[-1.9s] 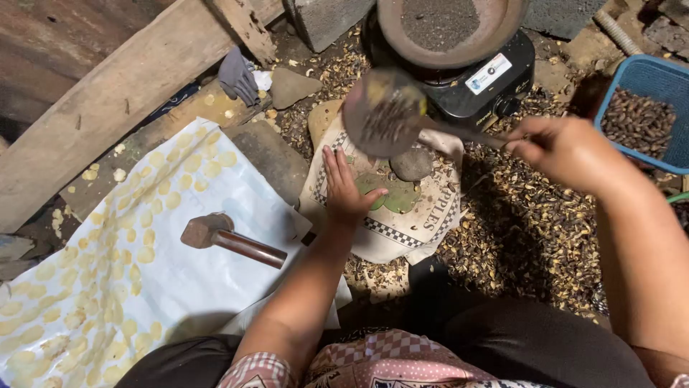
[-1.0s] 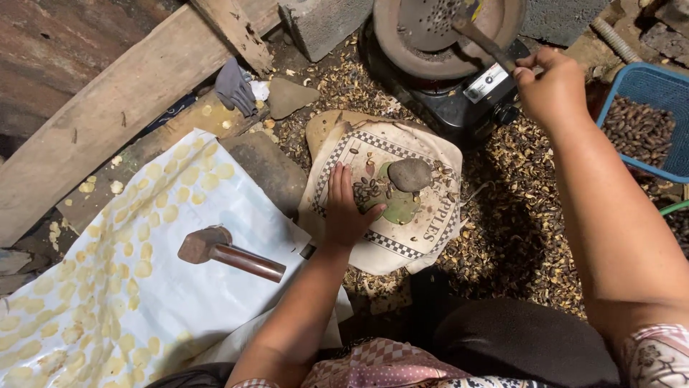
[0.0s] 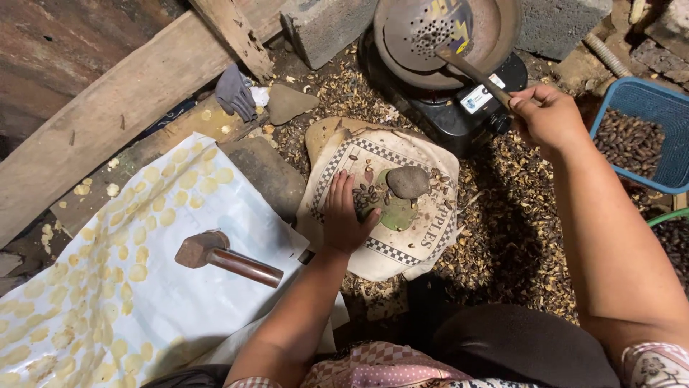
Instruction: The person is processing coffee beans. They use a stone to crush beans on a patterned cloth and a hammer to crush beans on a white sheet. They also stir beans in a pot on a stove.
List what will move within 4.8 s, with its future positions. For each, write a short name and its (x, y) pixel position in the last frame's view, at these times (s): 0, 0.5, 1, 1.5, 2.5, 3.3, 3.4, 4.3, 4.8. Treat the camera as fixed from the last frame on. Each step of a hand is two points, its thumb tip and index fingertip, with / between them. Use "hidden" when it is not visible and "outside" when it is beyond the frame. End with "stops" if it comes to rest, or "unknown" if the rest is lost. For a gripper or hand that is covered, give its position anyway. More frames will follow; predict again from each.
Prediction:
perforated metal ladle with wooden handle: (431, 34) (395, 91) (398, 117) outside outside outside outside (554, 10) outside
scoop of dark beans: hidden hidden hidden hidden hidden outside (687, 245) (511, 5) (436, 12)
left hand: (378, 210)/(352, 176) (379, 210)/(348, 174) (371, 208)/(339, 174) (363, 232)/(335, 196) (350, 250)/(328, 222) (364, 265)/(347, 228) (402, 271)/(391, 245) (400, 267)/(396, 258) (381, 228)/(373, 226)
right hand: (517, 100)/(514, 103) (528, 147)/(523, 147) (517, 196)/(517, 185) (648, 324)/(666, 318) (630, 317)/(632, 315) (669, 345)/(668, 338) (674, 347)/(676, 341) (602, 97)/(602, 91) (539, 59)/(541, 55)

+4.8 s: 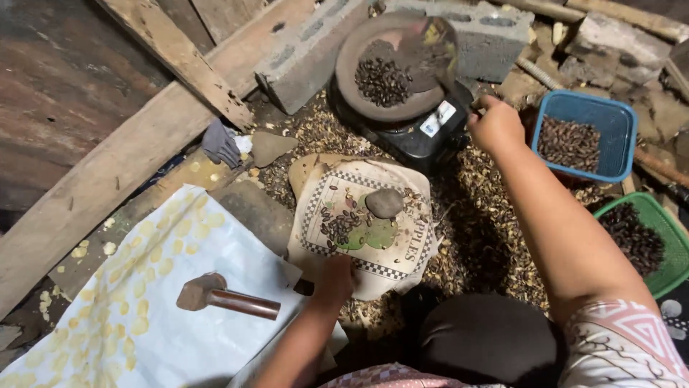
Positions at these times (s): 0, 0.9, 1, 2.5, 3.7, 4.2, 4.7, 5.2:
perforated metal ladle with wooden handle: (431, 56) (400, 73) (415, 65) (448, 128) stops
round grey stone: (384, 203) (384, 203) (384, 203) (381, 221) (373, 225) (383, 232) (373, 212) (387, 213)
scoop of dark beans: (382, 82) (382, 97) (386, 97) hidden hidden hidden hidden hidden
left hand: (357, 276)/(349, 276) (357, 281)/(350, 278) (354, 285)/(350, 280) (353, 230)/(347, 220) (353, 231)/(348, 225) (356, 257)/(345, 245) (380, 261)/(368, 245) (362, 243)/(363, 239)
right hand: (475, 116)/(476, 113) (453, 131)/(456, 119) (463, 118)/(465, 111) (373, 230)/(371, 206) (370, 240)/(362, 218) (379, 246)/(372, 222) (365, 221)/(364, 201) (382, 224)/(380, 201)

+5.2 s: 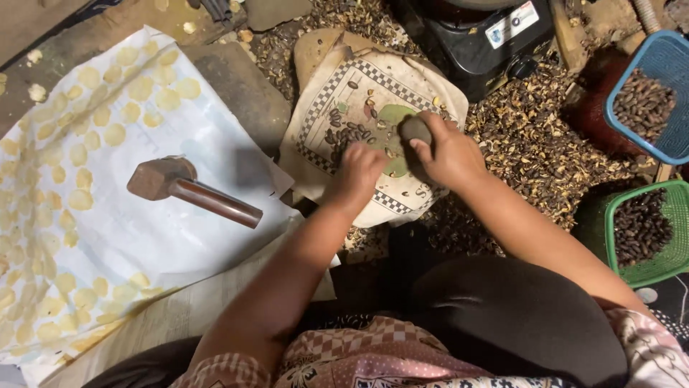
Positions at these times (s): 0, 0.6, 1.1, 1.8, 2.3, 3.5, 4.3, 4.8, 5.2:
round grey stone: (416, 133) (445, 125) (444, 98) (429, 120) (421, 124) (403, 126) (402, 110) (338, 68) (353, 75)
left hand: (386, 162)/(389, 158) (366, 130)/(363, 127) (374, 149)/(372, 144) (403, 137)/(402, 115) (385, 117)/(378, 104) (384, 163)/(362, 123) (376, 156)/(368, 142) (375, 154)/(367, 136) (368, 150)/(366, 143)
right hand: (416, 146)/(420, 116) (439, 134)/(446, 107) (438, 103)/(452, 84) (429, 134)/(441, 106) (418, 135)/(427, 112) (405, 142)/(409, 115) (397, 122)/(411, 102) (346, 84)/(347, 48) (353, 94)/(364, 70)

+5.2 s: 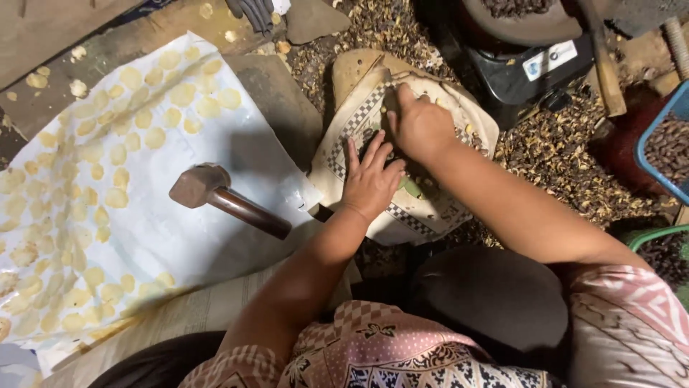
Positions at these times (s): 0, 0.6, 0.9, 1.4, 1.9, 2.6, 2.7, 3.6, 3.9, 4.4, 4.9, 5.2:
round grey stone: (396, 100) (474, 121) (436, 136) (444, 144) (444, 121) (527, 179) (538, 188) stops
left hand: (402, 170)/(400, 163) (430, 150)/(423, 140) (424, 187)/(406, 146) (424, 191)/(408, 152) (420, 191)/(408, 155) (413, 184)/(420, 168) (413, 185)/(418, 177) (396, 174)/(391, 185) (416, 189)/(408, 177) (412, 190)/(406, 191) (397, 184)/(404, 200) (394, 185)/(401, 201)
right hand: (392, 117)/(404, 96) (465, 130)/(479, 106) (431, 148)/(444, 126) (440, 156)/(451, 136) (444, 134)/(444, 109) (508, 160)/(511, 155) (481, 145)/(477, 140) (429, 192)/(431, 181) (430, 167)/(427, 162) (431, 164)/(435, 158) (413, 177)/(413, 176) (447, 127)/(446, 125)

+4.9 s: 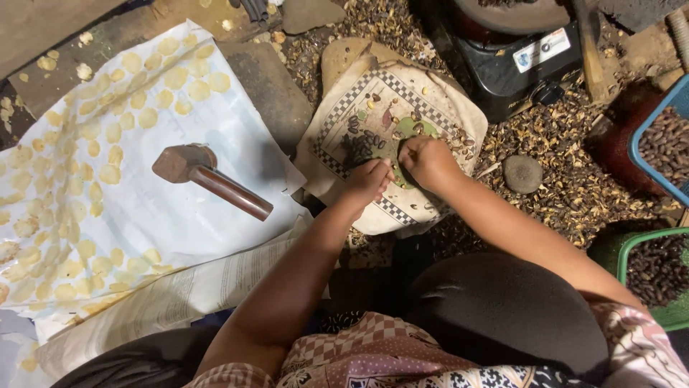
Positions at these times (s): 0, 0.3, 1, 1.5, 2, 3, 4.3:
hammer with brown handle: (202, 174) (202, 174) (202, 174) (202, 174) (202, 174) (202, 174) (260, 116)
handful of pale shelled beans: hidden hidden hidden (364, 166) (322, 150) (348, 175) hidden
left hand: (386, 164)/(393, 181) (384, 166)/(390, 183) (390, 173)/(394, 168) (362, 137)/(367, 144) (322, 113)/(328, 99) (347, 153)/(356, 154) (255, 112)/(255, 108)
right hand: (403, 159)/(404, 158) (439, 109)/(439, 107) (413, 157)/(412, 150) (392, 171)/(386, 163) (428, 112)/(429, 98) (369, 105)/(371, 102) (273, 131)/(298, 127)

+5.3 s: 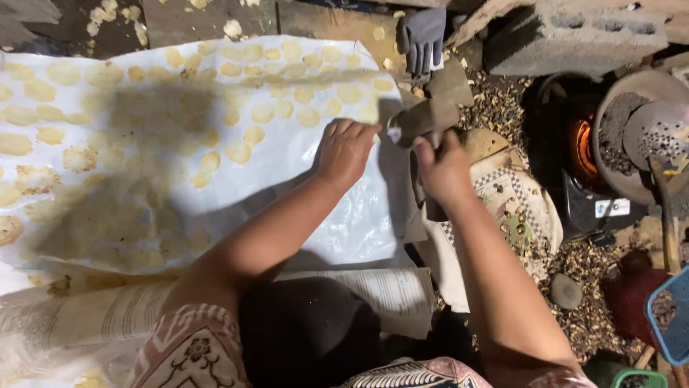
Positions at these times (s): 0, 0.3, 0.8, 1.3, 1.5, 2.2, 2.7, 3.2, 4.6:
hammer with brown handle: (428, 129) (427, 137) (399, 145) (387, 138) (385, 135) (379, 127) (341, 125) (339, 108) (347, 52)
left hand: (372, 140)/(378, 130) (361, 139)/(363, 117) (351, 151)/(348, 149) (346, 144)/(343, 139) (336, 142)/(334, 140) (329, 133)/(336, 116) (318, 150)/(301, 124) (296, 154)/(295, 140) (296, 112)/(278, 82)
right hand: (411, 144)/(428, 148) (402, 146)/(419, 151) (386, 158)/(408, 151) (376, 146)/(390, 163) (376, 152)/(399, 146) (371, 147)/(398, 146) (345, 145)/(366, 136) (341, 125)/(364, 119) (350, 84)/(339, 124)

